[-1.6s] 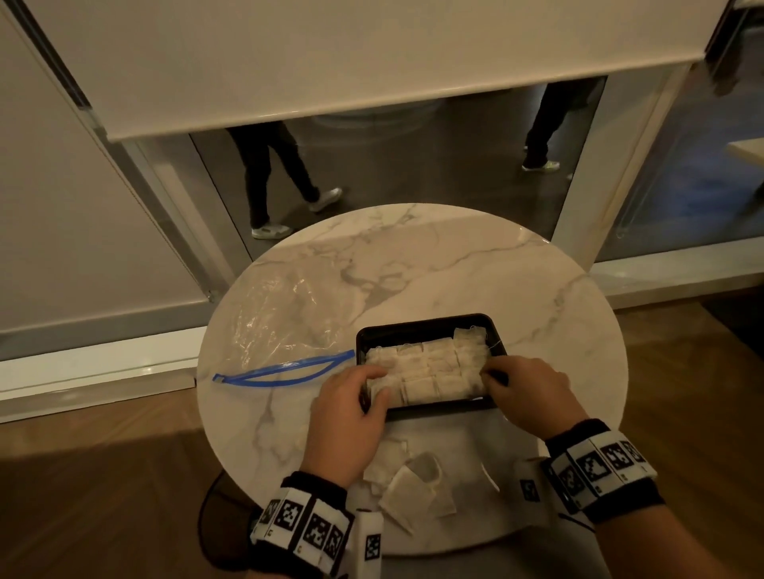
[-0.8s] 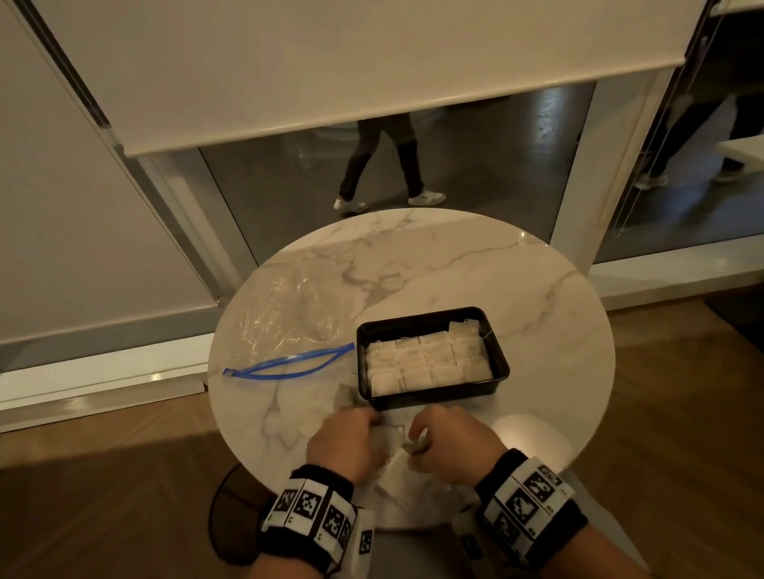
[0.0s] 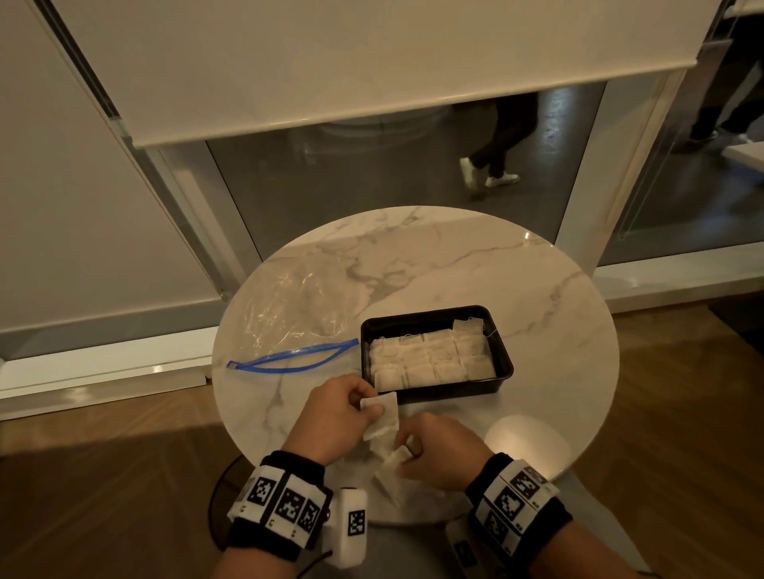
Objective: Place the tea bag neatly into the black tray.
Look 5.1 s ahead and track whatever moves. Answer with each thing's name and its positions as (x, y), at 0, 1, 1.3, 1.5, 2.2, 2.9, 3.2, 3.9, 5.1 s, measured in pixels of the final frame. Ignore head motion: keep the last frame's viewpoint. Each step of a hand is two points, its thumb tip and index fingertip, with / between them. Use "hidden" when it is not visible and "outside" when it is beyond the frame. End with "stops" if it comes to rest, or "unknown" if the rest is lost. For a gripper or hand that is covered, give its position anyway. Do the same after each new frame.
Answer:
white tea bag: (381, 413) (347, 360) (355, 367) (354, 367) (365, 354) (404, 359) (406, 349) (418, 357) (418, 373)
white tea bag: (395, 468) (412, 360) (392, 373) (390, 376) hidden hidden hidden hidden hidden
left hand: (382, 404)/(379, 397) (337, 354)/(339, 354) (346, 359)/(345, 358) (346, 359)/(343, 357) (362, 354)/(361, 349) (387, 354)/(388, 351) (400, 356)/(394, 355) (409, 352)/(412, 344) (417, 383)/(410, 385)
right hand: (396, 467)/(393, 456) (427, 353)/(424, 350) (398, 365)/(396, 362) (397, 371)/(394, 370) (391, 345)/(389, 343) (416, 378)/(416, 382) (428, 357)/(420, 363) (433, 353)/(430, 359) (427, 360)/(423, 361)

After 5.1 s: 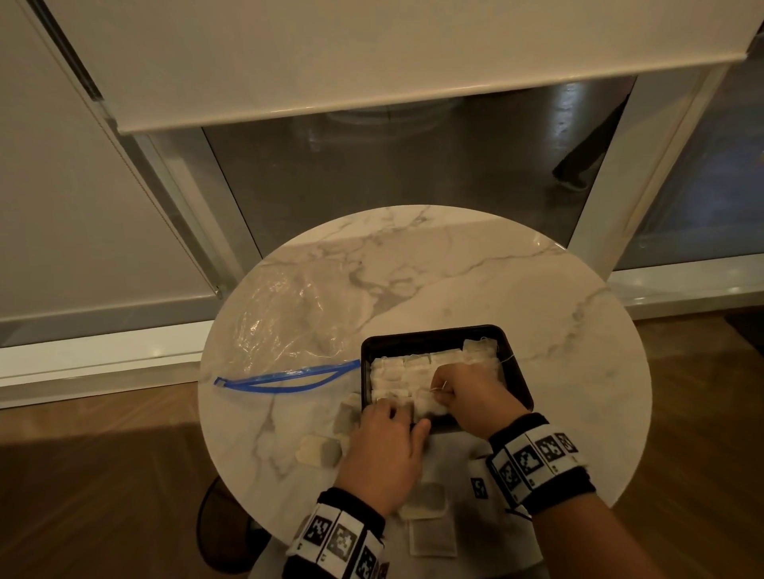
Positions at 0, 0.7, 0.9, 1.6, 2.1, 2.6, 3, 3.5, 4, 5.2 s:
white tea bag: (388, 482) (388, 482) (388, 482) (388, 482) (388, 482) (390, 482) (383, 466) (378, 465) (398, 423) (461, 401)
left hand: (426, 418)/(416, 416) (425, 418)/(425, 415) (424, 419)/(424, 418) (423, 416)/(424, 421) (350, 415)/(357, 413) (345, 454)/(347, 439) (364, 488)/(353, 473) (354, 425)/(359, 451) (391, 416)/(397, 416) (444, 419)/(441, 410)
right hand: (436, 388)/(431, 388) (422, 395)/(432, 416) (417, 391)/(448, 433) (418, 392)/(446, 432) (427, 419)/(429, 425) (399, 483)/(416, 464) (387, 472)/(392, 458) (378, 449)/(383, 455) (402, 405)/(402, 401) (474, 383)/(465, 383)

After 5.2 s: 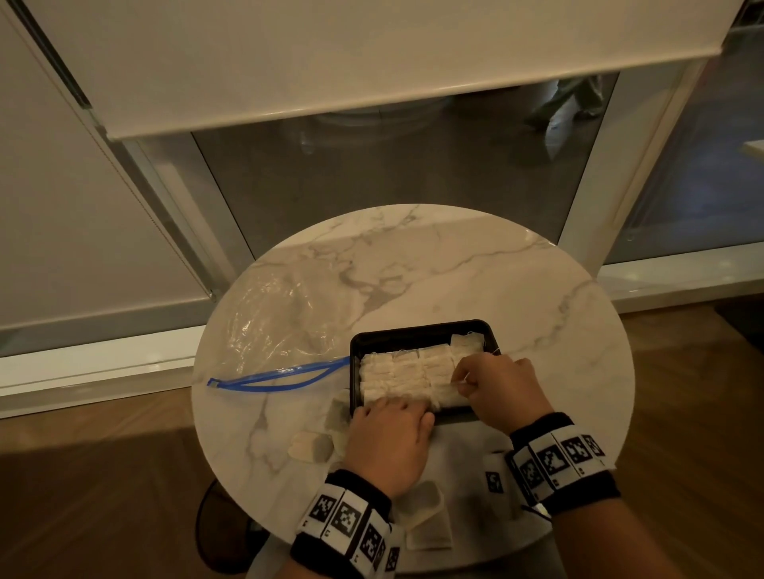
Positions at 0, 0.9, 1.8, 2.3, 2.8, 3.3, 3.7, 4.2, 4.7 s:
white tea bag: (429, 531) (429, 531) (429, 531) (429, 531) (422, 520) (416, 509) (407, 408) (418, 394) (419, 384)
white tea bag: (419, 504) (419, 504) (424, 502) hidden hidden hidden (384, 475) stops
left hand: (432, 410)/(430, 402) (430, 409)/(422, 423) (428, 519)/(415, 482) (391, 453)/(374, 461) (425, 484)/(438, 458) (438, 481)/(433, 474) (408, 386)/(406, 381) (410, 387)/(415, 374) (411, 383)/(408, 377)
right hand: (461, 375)/(452, 376) (435, 384)/(455, 419) (440, 386)/(458, 416) (442, 389)/(449, 410) (439, 396)/(444, 410) (435, 402)/(438, 413) (417, 416)/(409, 386) (418, 399)/(414, 384) (446, 378)/(441, 382)

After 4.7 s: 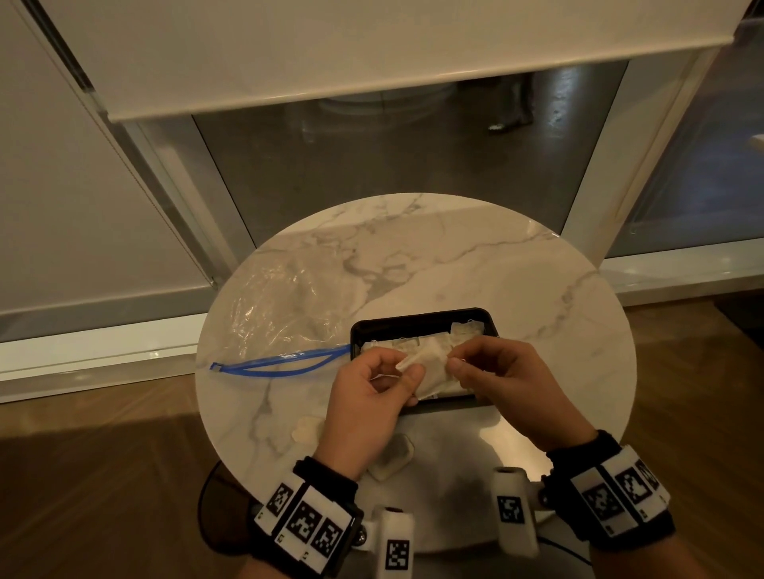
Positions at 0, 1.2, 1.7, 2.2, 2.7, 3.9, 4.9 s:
white tea bag: (430, 364) (474, 365) hidden hidden hidden hidden hidden
white tea bag: (308, 431) (308, 431) (308, 431) (308, 431) (308, 431) hidden (304, 415)
left hand: (417, 367)/(414, 362) (462, 386)/(456, 393) (438, 384)/(420, 399) (431, 389)/(419, 393) (431, 389)/(419, 388) (396, 363)/(395, 362) (310, 423)/(305, 404)
right hand: (452, 363)/(447, 367) (490, 359)/(475, 358) (460, 386)/(478, 410) (450, 384)/(456, 389) (449, 366)/(457, 355) (448, 384)/(450, 387) (377, 445)/(370, 424)

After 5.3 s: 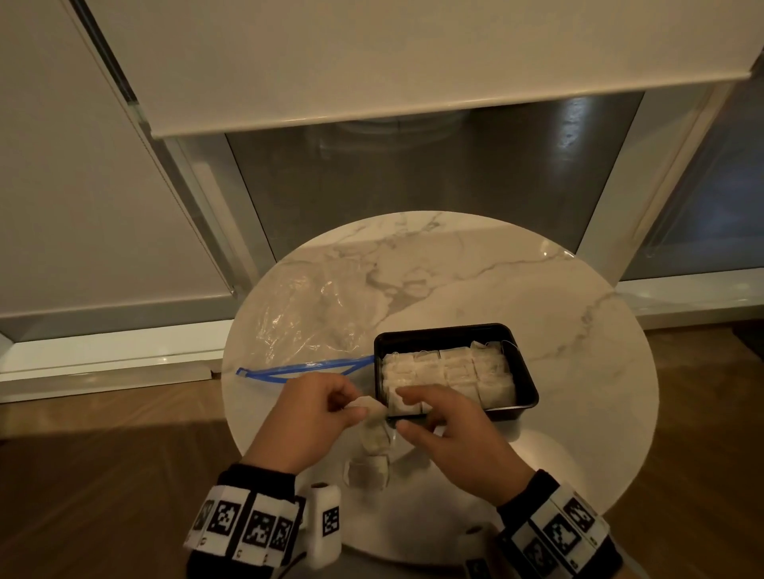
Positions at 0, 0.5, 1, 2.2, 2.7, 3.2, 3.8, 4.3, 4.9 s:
white tea bag: (366, 472) (366, 472) (366, 472) (366, 472) (366, 472) (378, 473) (373, 467) (377, 409) (372, 405)
white tea bag: (369, 412) (409, 412) (416, 386) (400, 396) (401, 399) (401, 399) (401, 399) hidden hidden
white tea bag: hidden (412, 466) (412, 466) (412, 466) (412, 466) (413, 461) (411, 467) (424, 402) (415, 398)
left hand: (369, 408)/(367, 406) (407, 401)/(410, 393) (389, 404)/(384, 382) (389, 400)/(384, 378) (362, 453)/(354, 435) (371, 462)/(358, 448) (374, 466)/(359, 453) (376, 402)/(387, 395) (392, 386)/(399, 392)
right hand: (399, 422)/(392, 393) (409, 420)/(405, 420) (413, 388)/(432, 396) (402, 385)/(410, 372) (427, 431)/(428, 438) (415, 474)/(409, 440) (406, 469)/(414, 464) (418, 407)/(429, 391) (426, 408)/(428, 393)

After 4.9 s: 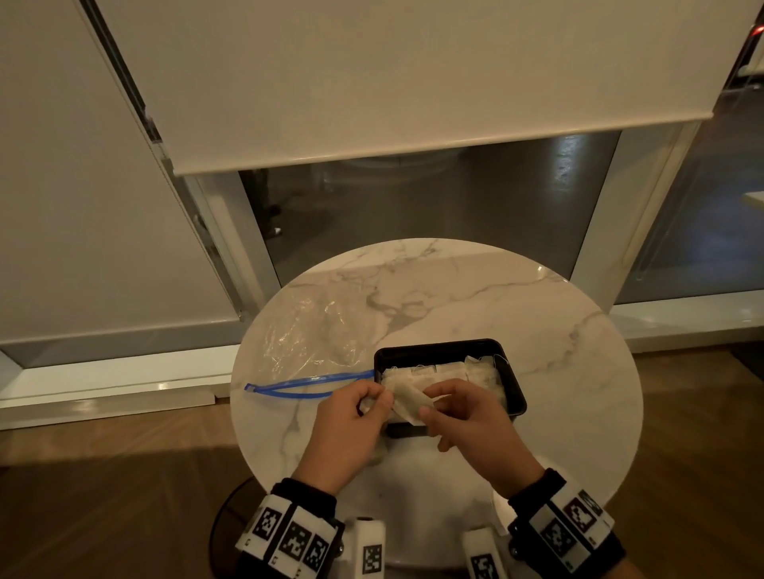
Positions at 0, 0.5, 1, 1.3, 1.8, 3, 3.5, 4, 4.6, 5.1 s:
white tea bag: (370, 404) (369, 399) (376, 395) hidden hidden hidden (365, 397) (364, 398) (384, 382) (413, 393)
white tea bag: (409, 401) (413, 397) (449, 451) (426, 455) (423, 433) (439, 418) (437, 398) (430, 405) (427, 403) hidden
left hand: (390, 392)/(396, 397) (380, 382)/(388, 387) (390, 387)/(397, 382) (434, 425)/(443, 427) (422, 409)/(431, 414) (419, 401)/(424, 402) (383, 413)/(368, 381) (383, 410)/(366, 380) (381, 396)/(386, 377) (399, 399)/(391, 377)
right hand: (420, 412)/(422, 398) (433, 406)/(432, 413) (453, 426)/(455, 433) (434, 435)/(438, 443) (440, 411)/(442, 421) (445, 406)/(447, 413) (443, 381)/(443, 382) (441, 401)/(439, 400) (420, 376)/(418, 380) (431, 383)/(428, 383)

